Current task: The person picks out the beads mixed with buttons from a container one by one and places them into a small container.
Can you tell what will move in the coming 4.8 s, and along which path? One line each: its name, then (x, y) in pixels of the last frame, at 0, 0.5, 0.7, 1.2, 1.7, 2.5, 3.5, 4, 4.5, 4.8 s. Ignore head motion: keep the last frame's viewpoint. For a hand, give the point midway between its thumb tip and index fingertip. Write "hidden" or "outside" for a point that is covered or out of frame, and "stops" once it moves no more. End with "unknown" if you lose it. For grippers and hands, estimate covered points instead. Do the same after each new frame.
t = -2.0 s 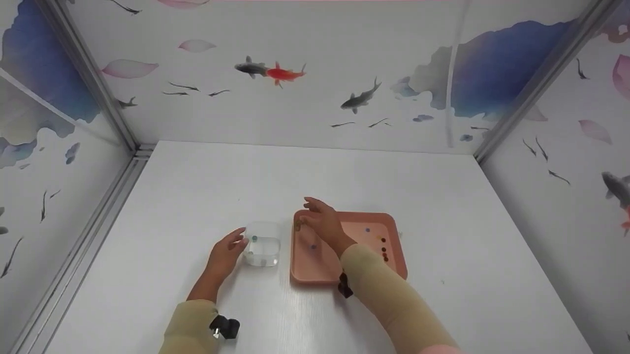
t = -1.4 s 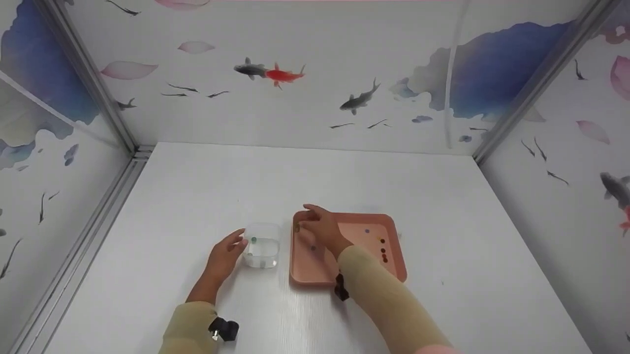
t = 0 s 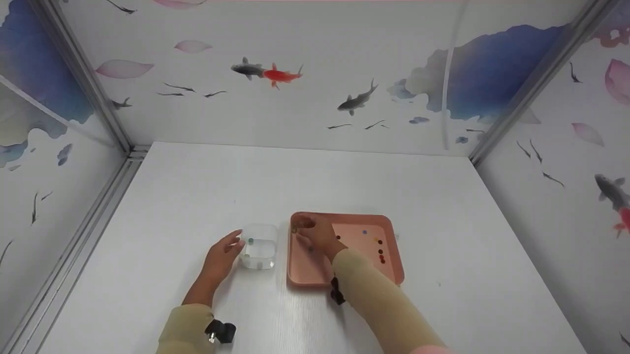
small green bead: (294, 230) (294, 230) hidden hidden hidden (297, 227) (295, 226) (294, 223) (292, 214) (288, 214)
right hand: (301, 226) (299, 225) (300, 225) (300, 226) (299, 226) (303, 224) (305, 216) (303, 212) (297, 209) (293, 209)

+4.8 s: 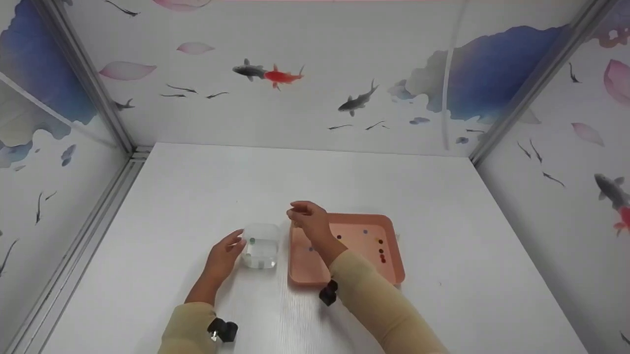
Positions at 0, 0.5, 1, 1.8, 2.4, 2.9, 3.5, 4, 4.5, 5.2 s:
small green bead: (289, 213) (283, 214) (277, 217) (268, 227) (263, 235) (264, 238) (260, 258) stops
right hand: (294, 209) (287, 213) (281, 217) (272, 226) (267, 234) (265, 238) (264, 236) (267, 231) (275, 227) (291, 218)

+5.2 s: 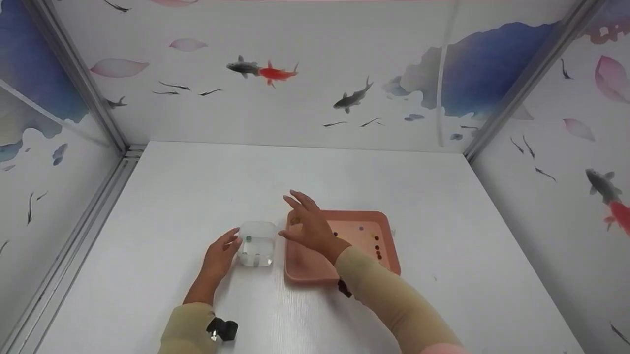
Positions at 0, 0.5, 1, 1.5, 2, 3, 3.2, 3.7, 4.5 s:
right hand: (287, 215) (299, 208) (308, 205) (309, 210) (310, 214) (311, 217) (311, 218) (309, 220) (306, 221)

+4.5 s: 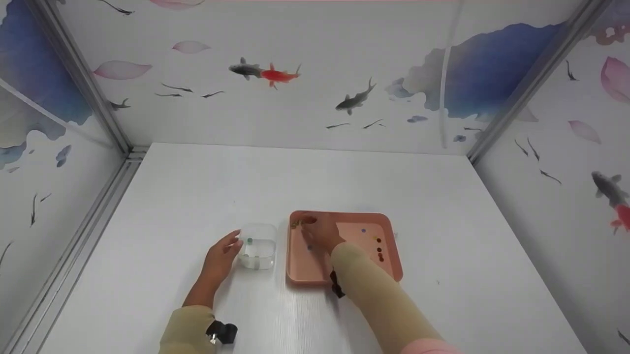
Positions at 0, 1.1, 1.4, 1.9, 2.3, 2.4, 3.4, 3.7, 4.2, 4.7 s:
right hand: (308, 223) (309, 224) (307, 226) (305, 226) (305, 228) (305, 228) (305, 228) (305, 222) (305, 215) (310, 210)

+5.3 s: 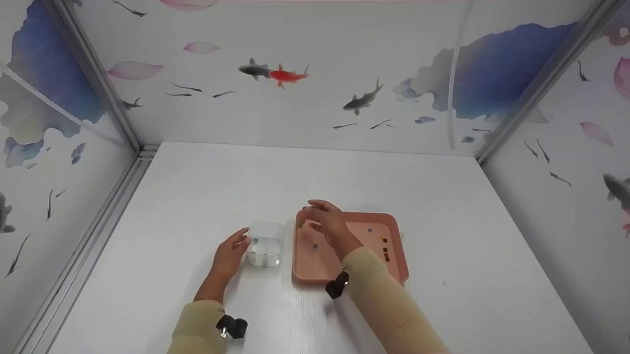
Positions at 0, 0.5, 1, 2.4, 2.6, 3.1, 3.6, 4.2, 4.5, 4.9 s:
small green bead: (304, 211) (298, 208) (287, 213) (266, 228) (264, 231) (262, 234) stops
right hand: (312, 206) (306, 204) (294, 210) (273, 227) (272, 228) (270, 232) (269, 235) (268, 230) (273, 226) (282, 220)

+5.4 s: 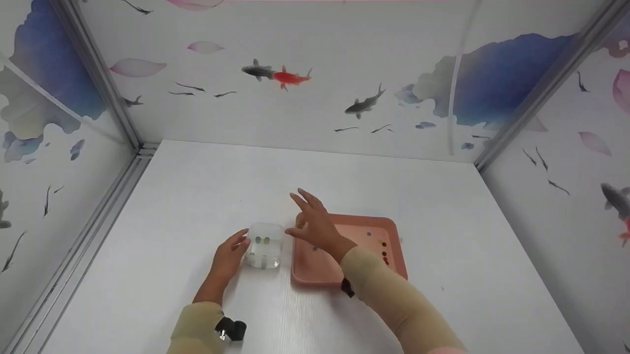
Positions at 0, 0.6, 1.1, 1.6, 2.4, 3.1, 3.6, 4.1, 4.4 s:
right hand: (293, 213) (304, 207) (307, 208) (307, 210) (306, 222) (306, 228) stops

